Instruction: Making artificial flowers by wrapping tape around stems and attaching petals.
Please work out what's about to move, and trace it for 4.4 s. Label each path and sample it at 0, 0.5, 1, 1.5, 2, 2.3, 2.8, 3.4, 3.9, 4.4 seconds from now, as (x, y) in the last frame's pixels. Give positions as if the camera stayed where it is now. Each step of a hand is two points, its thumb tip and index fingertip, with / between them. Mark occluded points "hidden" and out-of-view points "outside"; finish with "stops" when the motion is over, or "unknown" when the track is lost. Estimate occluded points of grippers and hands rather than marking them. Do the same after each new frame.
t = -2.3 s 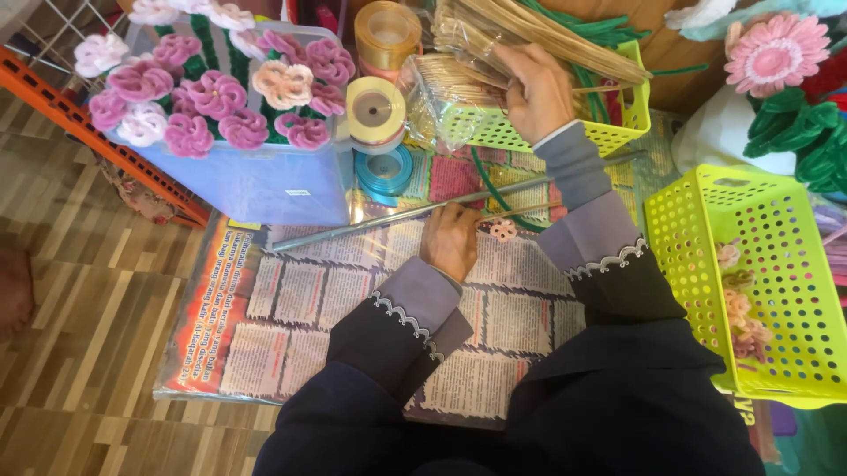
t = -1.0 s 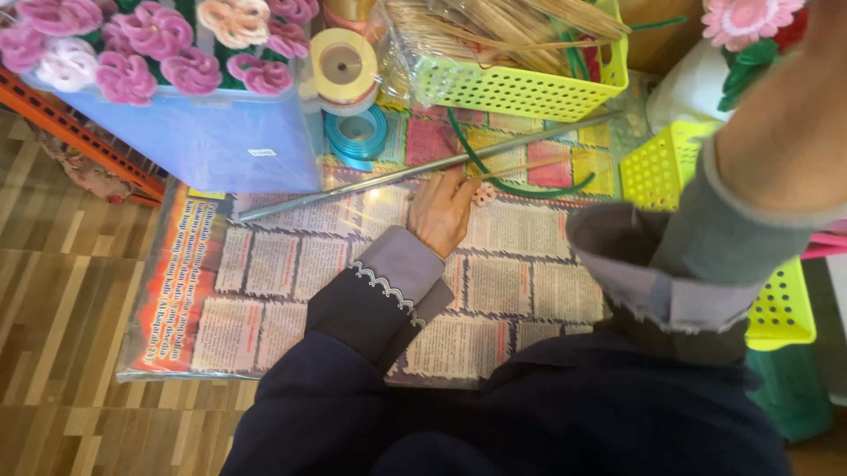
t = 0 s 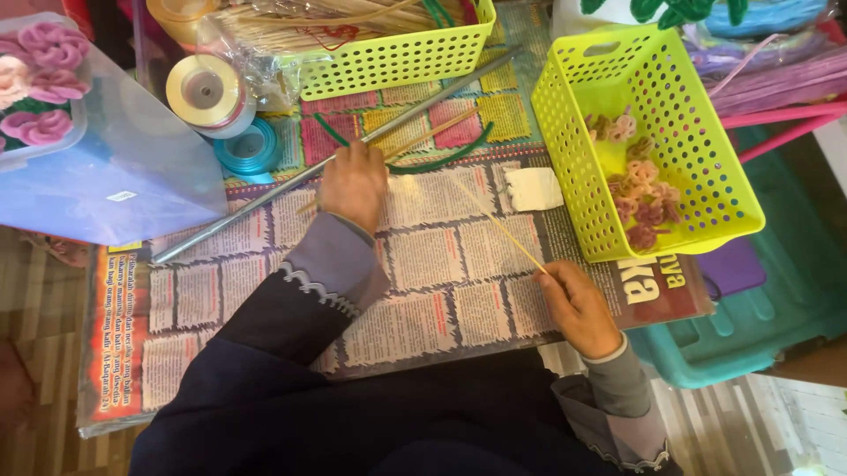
peach pipe-cleaner flower: (403, 161) (405, 155) (417, 189) (412, 167) (405, 164) (413, 169) (406, 177) (410, 174) (392, 176) (359, 167)
bamboo skewer: (499, 225) (470, 224) (479, 241) (462, 233) (449, 253) (434, 269) (425, 273) (411, 284) (389, 283) (367, 266)
green pipe cleaner: (408, 169) (408, 169) (408, 169) (408, 169) (408, 169) (408, 169) (408, 169) (408, 169) (408, 169) (458, 161)
left hand: (370, 170)/(371, 163) (408, 170)/(418, 161) (427, 201)/(425, 185) (421, 178)/(427, 157) (405, 176)/(406, 164) (409, 181)/(411, 176) (405, 187)/(413, 177) (411, 191)/(416, 185) (393, 187)/(397, 183) (359, 179)/(366, 176)
right hand: (552, 281)/(541, 273) (527, 286)/(509, 268) (528, 286)/(514, 276) (506, 283)/(490, 278) (420, 189)/(411, 192) (412, 195)/(409, 197) (418, 182)/(408, 165) (421, 180)/(418, 169) (405, 174)/(400, 163) (386, 124)/(388, 122)

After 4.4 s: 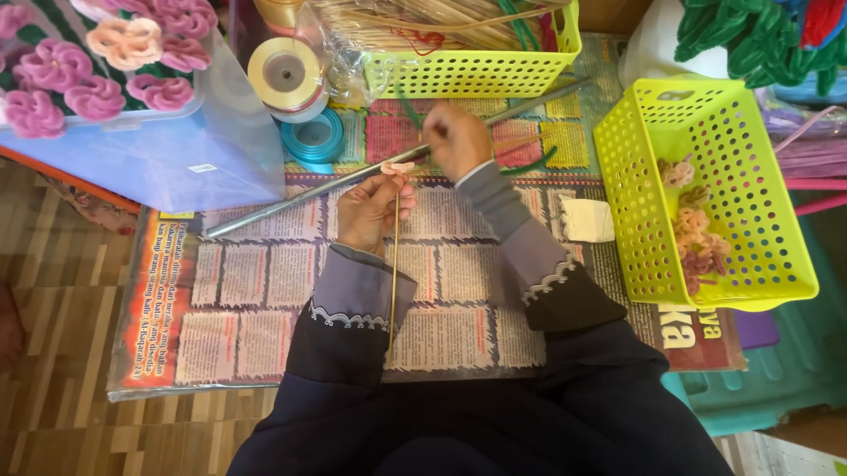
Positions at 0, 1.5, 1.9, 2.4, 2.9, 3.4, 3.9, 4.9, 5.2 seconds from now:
peach pipe-cleaner flower: (397, 168) (418, 164) (418, 168) (468, 206) (434, 172) (468, 203) (429, 168) (454, 153) (460, 153)
bamboo skewer: (394, 267) (405, 265) (399, 261) (424, 271) (407, 265) (422, 278) (405, 269) (432, 256) (437, 253)
green pipe cleaner: (496, 172) (514, 178) (529, 170) (453, 194) (586, 154) (468, 212) (546, 182) (497, 203) (491, 206)
left hand: (396, 180)/(403, 178) (416, 179)/(421, 172) (414, 182)/(418, 177) (458, 216)/(461, 217) (429, 190)/(436, 189) (458, 215)/(462, 216) (429, 189)/(435, 184) (444, 169)/(453, 172) (450, 171)/(456, 169)
right hand: (429, 128)/(431, 127) (436, 174)/(442, 173) (444, 186)/(445, 180) (441, 187)/(440, 184) (472, 202)/(463, 196) (471, 188)/(463, 191) (457, 215)/(451, 208) (475, 175)/(463, 164) (477, 170)/(468, 159)

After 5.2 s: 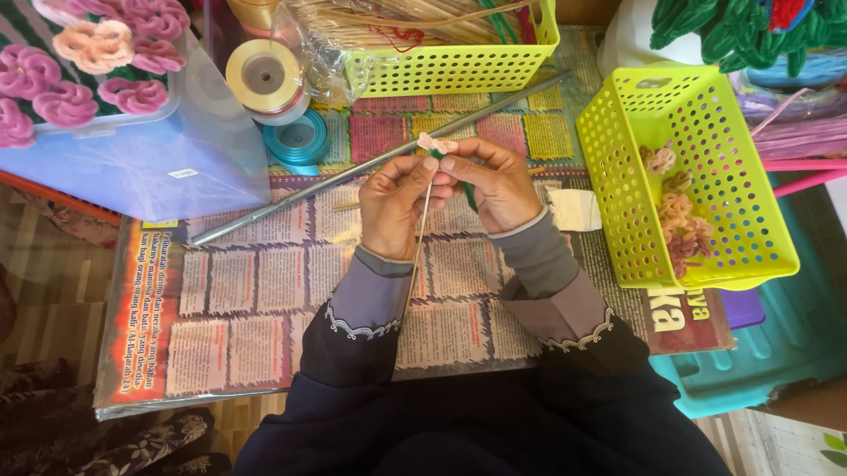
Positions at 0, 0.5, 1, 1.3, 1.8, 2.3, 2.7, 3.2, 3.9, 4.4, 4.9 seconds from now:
peach pipe-cleaner flower: (435, 144) (440, 144) (451, 140) (447, 141) (446, 156) (452, 173) (440, 151) (441, 150) (431, 147) (419, 153) (422, 158)
bamboo skewer: (418, 246) (440, 266) (449, 235) (464, 245) (471, 242) (487, 258) (480, 249) (446, 250) (445, 253) (439, 261) (433, 265)
green pipe cleaner: (470, 196) (468, 214) (477, 215) (477, 223) (475, 229) (479, 236) (477, 230) (466, 227) (463, 190) (462, 238) (477, 253)
left hand: (426, 162)/(433, 160) (433, 166)/(415, 165) (438, 155)/(437, 143) (437, 157)/(435, 141) (427, 166)/(433, 163) (434, 180)/(430, 170) (430, 172)/(428, 161) (428, 172)/(428, 166) (434, 173)/(429, 161) (425, 176)/(419, 167) (433, 179)/(426, 166)
right hand: (453, 160)/(444, 149) (453, 162)/(442, 159) (462, 153)/(459, 146) (455, 154)/(451, 148) (456, 168)/(446, 159) (462, 186)/(449, 179) (454, 179)/(448, 167) (442, 190)/(456, 142) (438, 184)/(438, 141) (459, 185)/(429, 148) (450, 173)/(429, 142)

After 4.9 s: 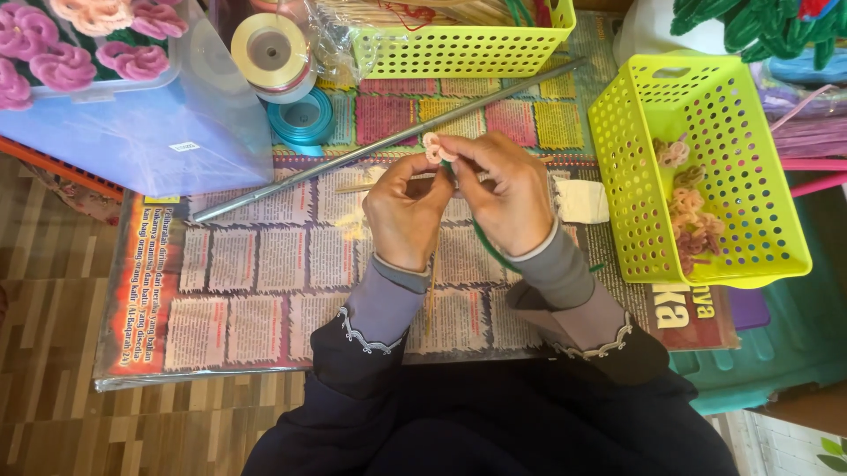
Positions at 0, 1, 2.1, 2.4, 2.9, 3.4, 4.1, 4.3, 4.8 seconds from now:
peach pipe-cleaner flower: (434, 148) (443, 136) (466, 113) (492, 100) (469, 168) (458, 169) (492, 123) (472, 125) (524, 57)
bamboo skewer: (441, 258) (434, 251) (437, 226) (432, 233) hidden hidden (456, 219) (437, 225) (436, 138)
green pipe cleaner: (487, 247) (495, 225) (509, 215) (523, 190) (525, 220) (519, 221) (524, 180) (508, 172) (536, 135)
left hand: (445, 170)/(438, 157) (442, 170)/(439, 156) (450, 175)/(445, 152) (437, 168)/(440, 150) (320, 180)/(292, 169) (441, 207)/(459, 181) (462, 212)/(480, 184) (463, 171)/(474, 165) (432, 92)/(432, 75)
right hand: (463, 165)/(443, 131) (460, 147)/(457, 133) (481, 126)/(482, 114) (504, 114)/(503, 111) (487, 174)/(479, 174) (478, 171)/(473, 166) (510, 126)/(501, 117) (486, 125)/(480, 122) (537, 74)/(531, 63)

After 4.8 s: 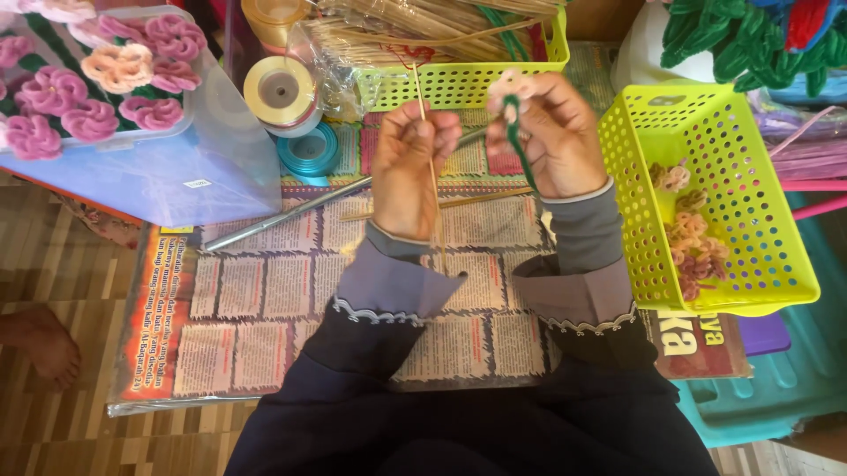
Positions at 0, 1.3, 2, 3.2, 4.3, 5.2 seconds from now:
peach pipe-cleaner flower: (510, 90) (411, 232) (424, 166) (443, 179) hidden (455, 191)
bamboo skewer: (431, 165) (425, 232) (405, 268) (399, 281) (422, 284) (431, 268)
green pipe cleaner: (524, 161) (501, 230) (527, 214) (568, 178) (462, 207) (454, 208)
left hand: (426, 123)/(426, 107) (407, 172)/(416, 166) (424, 184)/(430, 177) (436, 195)/(446, 186) (462, 211)/(462, 204) (451, 201)/(449, 195)
right hand: (523, 105)/(517, 96) (430, 226)/(422, 222) (437, 167)/(436, 163) (468, 184)/(462, 176) (471, 206)/(473, 199) (467, 217)/(466, 209)

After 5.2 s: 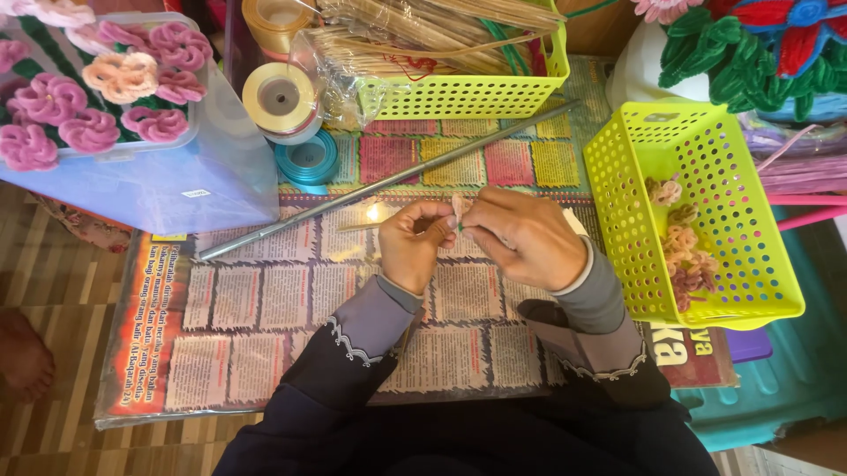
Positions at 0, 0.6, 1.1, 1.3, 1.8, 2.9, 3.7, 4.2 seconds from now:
peach pipe-cleaner flower: (458, 209) (459, 192) (457, 205) (440, 193) (441, 195) (450, 201) (431, 185) (466, 173)
bamboo skewer: (430, 284) (433, 288) (390, 312) (412, 310) (427, 303) (409, 310) (412, 292) (434, 258)
green pipe cleaner: (459, 227) (462, 204) (571, 196) (577, 241) (562, 227) (473, 194) (488, 159) (484, 241)
left hand: (452, 218)/(450, 211) (446, 209)/(445, 198) (449, 220)/(458, 213) (439, 210)/(447, 205) (438, 207)/(437, 203) (447, 214)/(455, 207) (431, 201)/(435, 193) (435, 206)/(433, 192)
right hand: (472, 237)/(471, 229) (468, 206)/(466, 193) (473, 209)/(467, 198) (463, 208)/(467, 190) (454, 232)/(451, 224) (486, 197)/(471, 188) (497, 172)/(491, 161) (465, 190)/(463, 168)

